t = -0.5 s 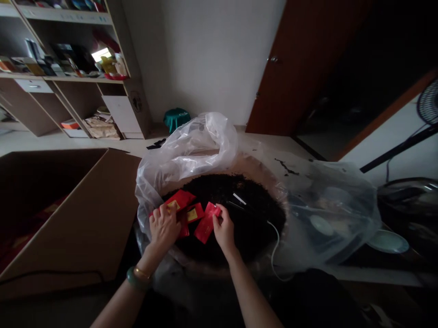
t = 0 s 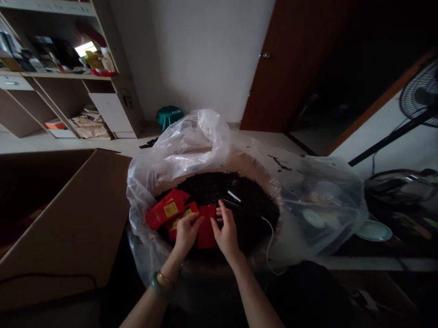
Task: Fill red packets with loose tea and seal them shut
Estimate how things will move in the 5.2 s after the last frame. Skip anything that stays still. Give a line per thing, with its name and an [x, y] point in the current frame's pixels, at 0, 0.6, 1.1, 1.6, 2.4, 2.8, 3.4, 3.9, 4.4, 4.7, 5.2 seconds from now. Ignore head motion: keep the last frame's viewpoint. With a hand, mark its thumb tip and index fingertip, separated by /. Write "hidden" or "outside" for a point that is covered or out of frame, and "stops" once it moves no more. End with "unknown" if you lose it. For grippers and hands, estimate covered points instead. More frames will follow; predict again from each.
red tea packet with gold label: [207, 227] [201, 222] [201, 225] [202, 228] [201, 226] [206, 213] [206, 213] [203, 217] [204, 218] [198, 216] [185, 210]
left hand: [203, 216]/[202, 220] [199, 215]/[201, 213] [200, 214]/[202, 218] [201, 217]/[206, 217] [200, 215]/[202, 216] [197, 217]/[195, 213] [193, 208]/[198, 203] [193, 206]/[198, 204] [201, 223]/[206, 204] [198, 220]/[199, 207] [191, 212]/[184, 203]
right hand: [213, 218]/[217, 202] [213, 209]/[210, 197] [209, 212]/[206, 199] [207, 214]/[207, 211] [209, 212]/[207, 207] [211, 213]/[213, 219] [209, 212]/[206, 207] [214, 212]/[203, 214] [205, 211]/[195, 217] [214, 206]/[200, 218] [200, 257]/[185, 249]

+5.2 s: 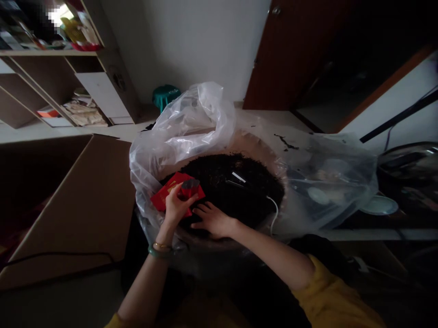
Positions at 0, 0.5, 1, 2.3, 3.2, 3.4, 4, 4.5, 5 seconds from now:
red tea packet with gold label: [190, 192] [194, 192] [199, 192] [203, 191] [201, 192] [200, 192] [196, 191] [193, 189] [201, 187]
right hand: [207, 234]/[192, 227] [211, 234]/[201, 223] [220, 182]/[219, 180] [208, 184]/[204, 177] [212, 183]/[206, 183] [234, 226]/[228, 207] [207, 201]/[206, 185] [205, 215]/[199, 207] [209, 179]/[204, 173]

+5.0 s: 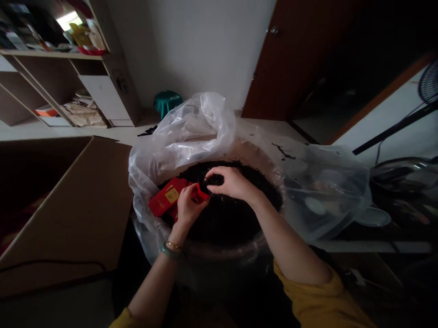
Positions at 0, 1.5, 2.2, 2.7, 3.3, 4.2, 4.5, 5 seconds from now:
red tea packet with gold label: [200, 194] [205, 191] [215, 192] [205, 197] [205, 213] [207, 211] [203, 223] [201, 220]
left hand: [206, 197]/[198, 185] [208, 196]/[211, 192] [216, 209]/[216, 211] [216, 207]/[210, 201] [213, 206]/[208, 207] [210, 213]/[208, 203] [205, 222]/[200, 218] [201, 219]/[202, 216]
right hand: [209, 186]/[205, 180] [206, 184]/[213, 186] [212, 175]/[220, 187] [206, 195]/[206, 194] [208, 206]/[208, 208] [215, 213]/[213, 213] [208, 220]/[210, 222] [206, 215]/[206, 218]

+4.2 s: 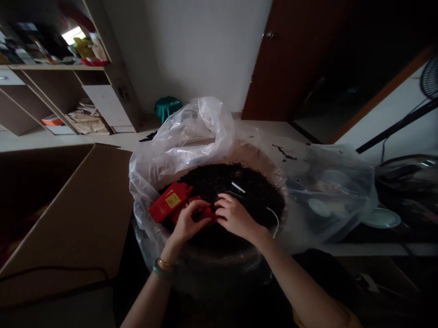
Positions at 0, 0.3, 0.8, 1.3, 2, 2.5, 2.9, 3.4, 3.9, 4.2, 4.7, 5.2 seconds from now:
red tea packet with gold label: [207, 215] [203, 228] [201, 225] [207, 224] [208, 219] [206, 219] [208, 220] [207, 221] [207, 222] [207, 221] [208, 216] [210, 217]
black handheld heat sealer with white cord: [245, 196] [245, 196] [245, 196] [245, 196] [245, 194] [246, 193] [221, 202] [219, 200] [217, 203] [217, 203] [220, 195] [224, 197]
left hand: [211, 217]/[208, 207] [205, 226]/[201, 223] [202, 224]/[202, 220] [206, 214]/[201, 199] [214, 210]/[214, 207] [212, 208]/[212, 206] [215, 213]/[215, 209] [216, 216]/[215, 211] [217, 216]/[214, 213] [216, 215]/[214, 211] [216, 214]/[214, 208] [219, 218]/[216, 211]
right hand: [216, 217]/[214, 217] [209, 225]/[211, 227] [206, 219]/[206, 223] [210, 213]/[210, 211] [234, 194]/[238, 182] [238, 195]/[238, 185] [215, 210]/[211, 198] [215, 207]/[210, 199] [212, 207]/[208, 201] [212, 210]/[208, 201] [217, 200]/[214, 190] [207, 200]/[206, 198]

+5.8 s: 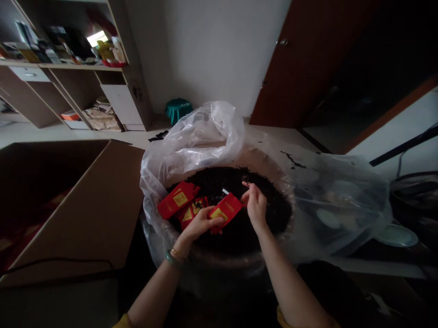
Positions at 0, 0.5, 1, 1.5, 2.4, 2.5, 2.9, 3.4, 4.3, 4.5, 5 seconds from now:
red tea packet with gold label: hidden hidden [183, 196] [213, 209] [218, 215] [217, 215] [219, 208] [220, 213] [219, 224] [217, 221] [204, 210]
left hand: [227, 220]/[224, 215] [185, 187]/[175, 167] [186, 203]/[183, 193] [212, 202]/[209, 203] [214, 207]/[216, 204] [214, 208]/[217, 206] [213, 208]/[216, 207] [215, 209]/[215, 208] [217, 231]/[221, 213] [214, 227]/[216, 212] [206, 216]/[202, 202]
right hand: [249, 185]/[239, 185] [238, 192]/[232, 192] [226, 197]/[222, 197] [219, 203]/[220, 192] [226, 201]/[224, 197] [225, 201]/[225, 202] [219, 212]/[220, 211] [219, 213]/[214, 213] [218, 216]/[211, 224] [232, 212]/[219, 223] [216, 241]/[215, 209]

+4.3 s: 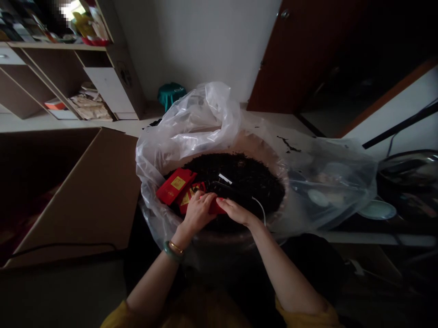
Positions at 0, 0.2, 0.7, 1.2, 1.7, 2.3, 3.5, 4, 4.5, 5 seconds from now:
red tea packet with gold label: [216, 206] [213, 203] [201, 194] [200, 193] [205, 193] [203, 194] [203, 201] [203, 202] [203, 201] [209, 208]
left hand: [214, 212]/[217, 196] [210, 209]/[212, 195] [203, 200]/[199, 187] [203, 199]/[199, 186] [207, 200]/[203, 185] [208, 198]/[203, 185] [202, 205]/[207, 194] [203, 199]/[205, 200] [203, 195]/[205, 196] [208, 201]/[208, 200]
right hand: [214, 198]/[208, 206] [227, 193]/[215, 204] [213, 222]/[212, 193] [221, 204]/[215, 199] [213, 192]/[207, 175] [219, 189]/[215, 188] [218, 190]/[221, 184] [211, 196]/[206, 187] [223, 192]/[218, 191] [213, 203]/[214, 202]

